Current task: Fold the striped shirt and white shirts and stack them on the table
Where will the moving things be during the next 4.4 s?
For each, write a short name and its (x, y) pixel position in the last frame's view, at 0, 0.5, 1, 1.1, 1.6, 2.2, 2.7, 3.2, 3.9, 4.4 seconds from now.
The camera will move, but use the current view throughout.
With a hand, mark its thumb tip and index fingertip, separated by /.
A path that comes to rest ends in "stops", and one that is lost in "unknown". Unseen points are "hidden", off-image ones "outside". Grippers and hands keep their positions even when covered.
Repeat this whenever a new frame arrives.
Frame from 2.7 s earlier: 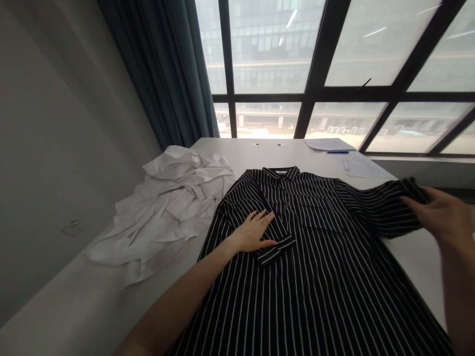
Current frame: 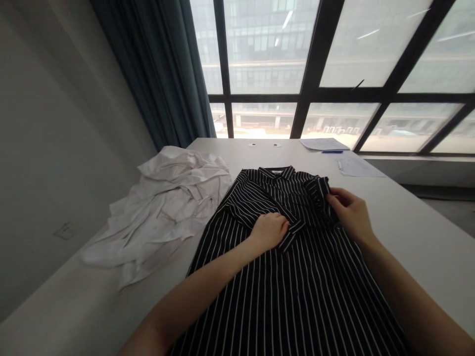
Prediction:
left hand: (289, 222)/(285, 226) (254, 216)/(252, 204) (288, 234)/(293, 220) (292, 243)/(299, 229) (293, 246)/(302, 236) (292, 246)/(302, 236) (293, 246)/(303, 236) (265, 197)/(269, 188) (254, 199)/(254, 190) (264, 232)/(265, 216)
right hand: (326, 196)/(322, 192) (286, 227)/(279, 217) (311, 206)/(303, 200) (317, 207)/(312, 199) (306, 208)/(301, 199) (314, 192)/(315, 187) (307, 193)/(307, 188) (294, 206)/(290, 199) (285, 223)/(278, 211) (316, 229)/(313, 216)

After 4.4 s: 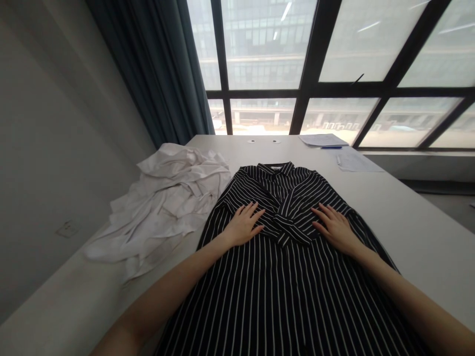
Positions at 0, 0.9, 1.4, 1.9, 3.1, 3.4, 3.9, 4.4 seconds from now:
left hand: (263, 227)/(264, 211) (236, 212)/(242, 204) stops
right hand: (314, 223)/(312, 211) (242, 299)/(229, 266) (215, 306)/(205, 276) unknown

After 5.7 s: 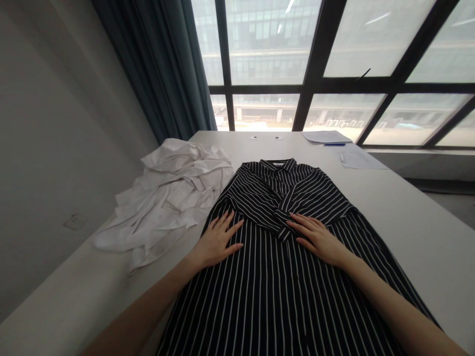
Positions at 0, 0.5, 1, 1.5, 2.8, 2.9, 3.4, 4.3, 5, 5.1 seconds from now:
black shirt with white stripes: (287, 249) (287, 249) (287, 249) (285, 246) (286, 246) (286, 246) (286, 246) (286, 260) stops
left hand: (240, 244)/(242, 221) (235, 232)/(236, 219) (231, 200)/(234, 198) (244, 185)/(245, 178) (247, 176)/(247, 168) (248, 176)/(250, 167) (253, 178)/(249, 165) (222, 228)/(237, 220) (264, 205)/(270, 201) (261, 224)/(267, 218)

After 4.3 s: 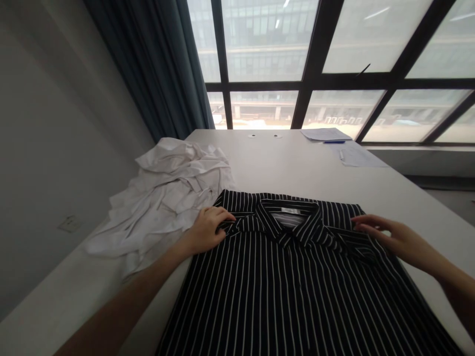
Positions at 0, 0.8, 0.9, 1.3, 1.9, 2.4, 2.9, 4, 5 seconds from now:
left hand: (220, 230)/(235, 222) (263, 207)/(269, 202) (260, 226)/(266, 219) (265, 221)/(263, 210) (259, 201)/(258, 203) (262, 185)/(257, 184) (256, 214)/(255, 208) (263, 214)/(267, 210) (264, 243)/(261, 228)
right hand: (360, 229)/(351, 224) (331, 210)/(322, 209) (333, 227)/(320, 228) (320, 231)/(313, 215) (329, 214)/(326, 213) (326, 189)/(327, 190) (313, 222)/(312, 205) (318, 214)/(310, 210) (341, 226)/(335, 231)

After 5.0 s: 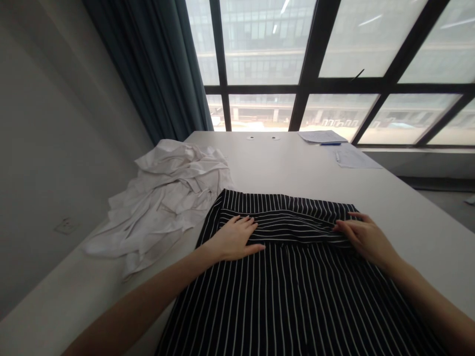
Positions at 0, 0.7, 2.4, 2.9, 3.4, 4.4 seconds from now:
black shirt with white stripes: (285, 265) (285, 264) (290, 274) (300, 291) (298, 292) (292, 270)
left hand: (263, 242)/(259, 227) (267, 243)/(269, 217) (223, 228)/(221, 213) (195, 289)/(200, 266) (211, 296)/(218, 271) (250, 292)/(256, 261)
right hand: (337, 224)/(331, 230) (310, 241)/(305, 219) (369, 248)/(371, 234) unknown

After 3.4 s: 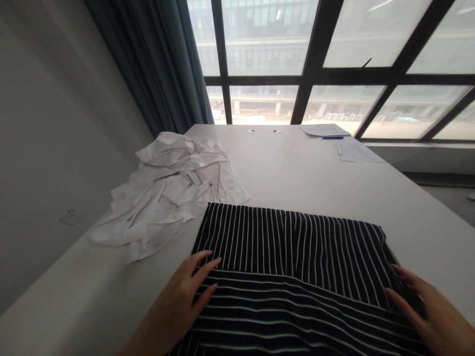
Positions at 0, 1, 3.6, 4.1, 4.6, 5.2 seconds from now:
black shirt with white stripes: (295, 281) (291, 260) (295, 266) (296, 269) (295, 270) (294, 266)
left hand: (211, 283)/(218, 260) (249, 280)/(256, 251) (211, 269)/(217, 258) (199, 282)/(207, 276) (243, 230)/(250, 215) (207, 200)/(218, 189)
right hand: (390, 295)/(388, 269) (326, 267)/(315, 247) (389, 286)/(386, 273) unknown

